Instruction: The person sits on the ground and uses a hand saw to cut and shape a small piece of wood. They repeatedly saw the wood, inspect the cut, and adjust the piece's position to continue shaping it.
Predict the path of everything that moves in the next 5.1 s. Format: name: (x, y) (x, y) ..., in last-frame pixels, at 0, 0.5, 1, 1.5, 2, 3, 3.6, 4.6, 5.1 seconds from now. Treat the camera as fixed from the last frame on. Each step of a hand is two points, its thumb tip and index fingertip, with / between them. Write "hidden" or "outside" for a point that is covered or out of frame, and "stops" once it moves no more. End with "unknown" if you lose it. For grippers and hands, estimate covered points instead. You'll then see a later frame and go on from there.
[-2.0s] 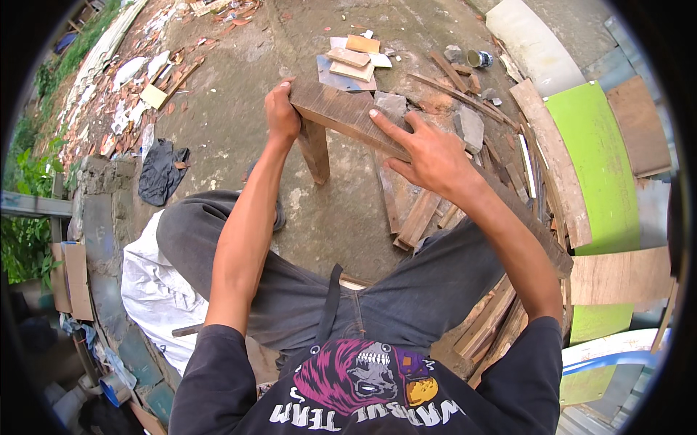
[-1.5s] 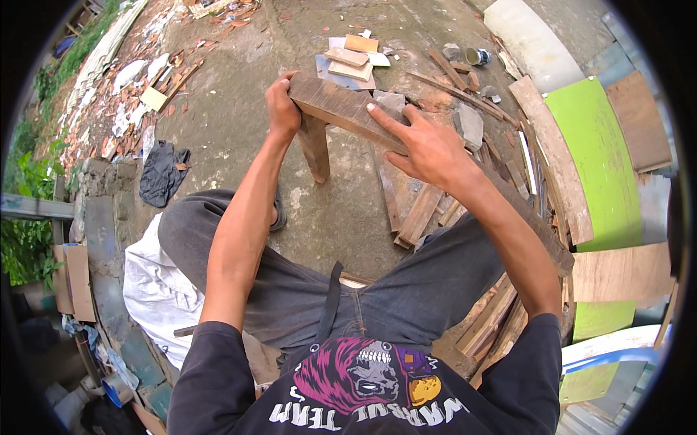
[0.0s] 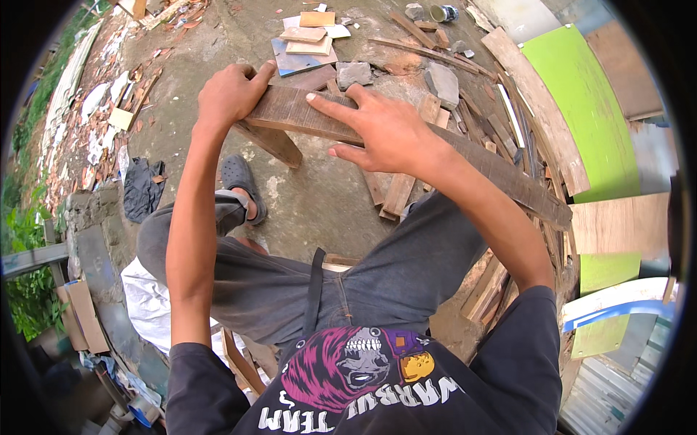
long dark wooden beam: (408, 139) (420, 134) (411, 117) (395, 112) (385, 101) (301, 139) (310, 180) stops
shorter brown wooden beam: (268, 139) (288, 128) (282, 126) (292, 109) (275, 105) (197, 143) (233, 148) (282, 116) (282, 116)
left hand: (274, 64)/(250, 78) (261, 118)/(269, 70) (237, 105)/(244, 68) (253, 65)/(247, 52) (218, 71)/(233, 58) (237, 123)/(233, 106) (290, 145)/(279, 125) (365, 116)/(351, 107) (365, 118)/(350, 109)
right hand: (339, 147)/(315, 94) (426, 170)/(445, 116) (408, 146)/(417, 96) (404, 144)/(410, 98) (412, 141)/(419, 99) (292, 137)/(308, 132) (353, 155)/(355, 148) (412, 75)/(419, 74) (413, 72)/(412, 77)

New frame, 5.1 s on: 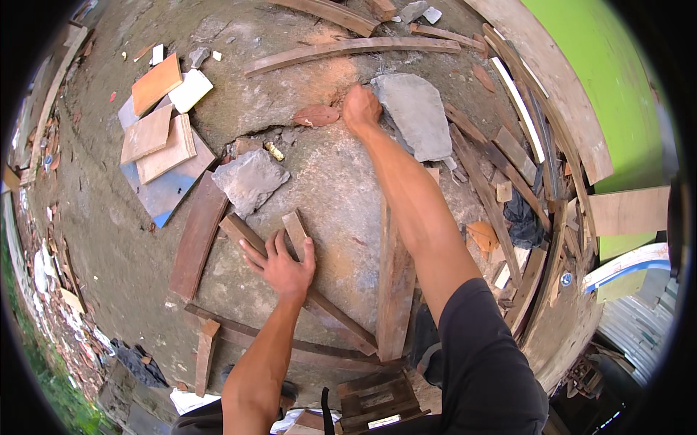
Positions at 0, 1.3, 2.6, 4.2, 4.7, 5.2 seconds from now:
small metal nails: hidden hidden (357, 250) hidden (338, 86) (328, 180)
right hand: (353, 93)/(353, 99) (351, 102)/(352, 105) (364, 258)/(355, 249) (362, 82)/(372, 81) (327, 87)/(332, 79) (333, 184)/(322, 149)

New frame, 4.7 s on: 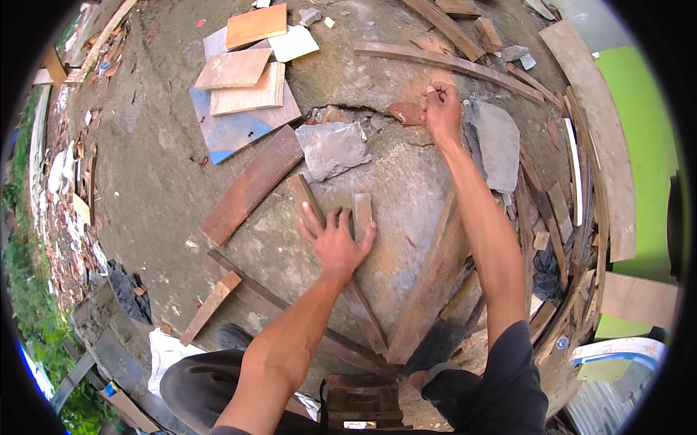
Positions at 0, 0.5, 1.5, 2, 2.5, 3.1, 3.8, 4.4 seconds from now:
long dark wooden beam: (294, 318) (294, 318) (294, 318) (294, 318) (301, 306) (301, 299) (307, 301) (300, 307)
small metal nails: (438, 95) (442, 172) hidden hidden hidden hidden hidden hidden
left hand: (371, 226)/(345, 210) (372, 223)/(344, 207) (268, 310)/(259, 286) (250, 316)/(238, 302) (233, 303)/(212, 285) (215, 298)/(208, 282) (228, 288)/(216, 272) (237, 276)/(225, 264)
right hand: (428, 92)/(433, 86) (448, 178)/(445, 145) (386, 371)/(388, 363) (305, 321)/(318, 310) (301, 316)/(315, 289) (308, 310)/(313, 282) (314, 313)/(324, 287) (306, 308)/(310, 288)

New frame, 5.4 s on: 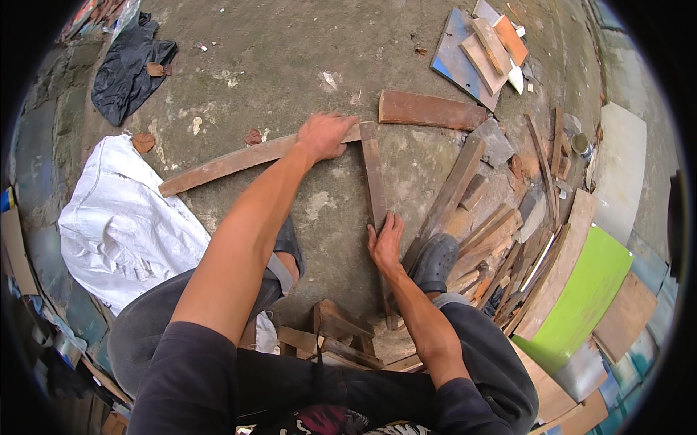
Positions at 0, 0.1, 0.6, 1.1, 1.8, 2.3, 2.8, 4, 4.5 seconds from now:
long dark wooden beam: (378, 214) (378, 216) (381, 209) (367, 191) (382, 218) (379, 235) (384, 237) (408, 240) (406, 244)
shorter brown wooden beam: (257, 154) (258, 156) (264, 150) (255, 177) (256, 159) (265, 141) (267, 135) (322, 116) (322, 112)
left hand: (341, 145)/(354, 120) (344, 145)/(355, 120) (350, 143)/(358, 119) (340, 160)/(349, 135) (334, 149)/(344, 123) (342, 141)/(350, 113) (334, 139)/(351, 114) (394, 145)/(414, 125) (394, 146)/(416, 125)
right hand: (371, 229)/(390, 210) (370, 229)/(390, 210) (377, 157)/(400, 152) (356, 167)/(375, 161) (346, 160)/(362, 154) (354, 153)/(373, 145) (361, 164)/(381, 164) (406, 182)/(420, 184) (405, 179)/(423, 183)

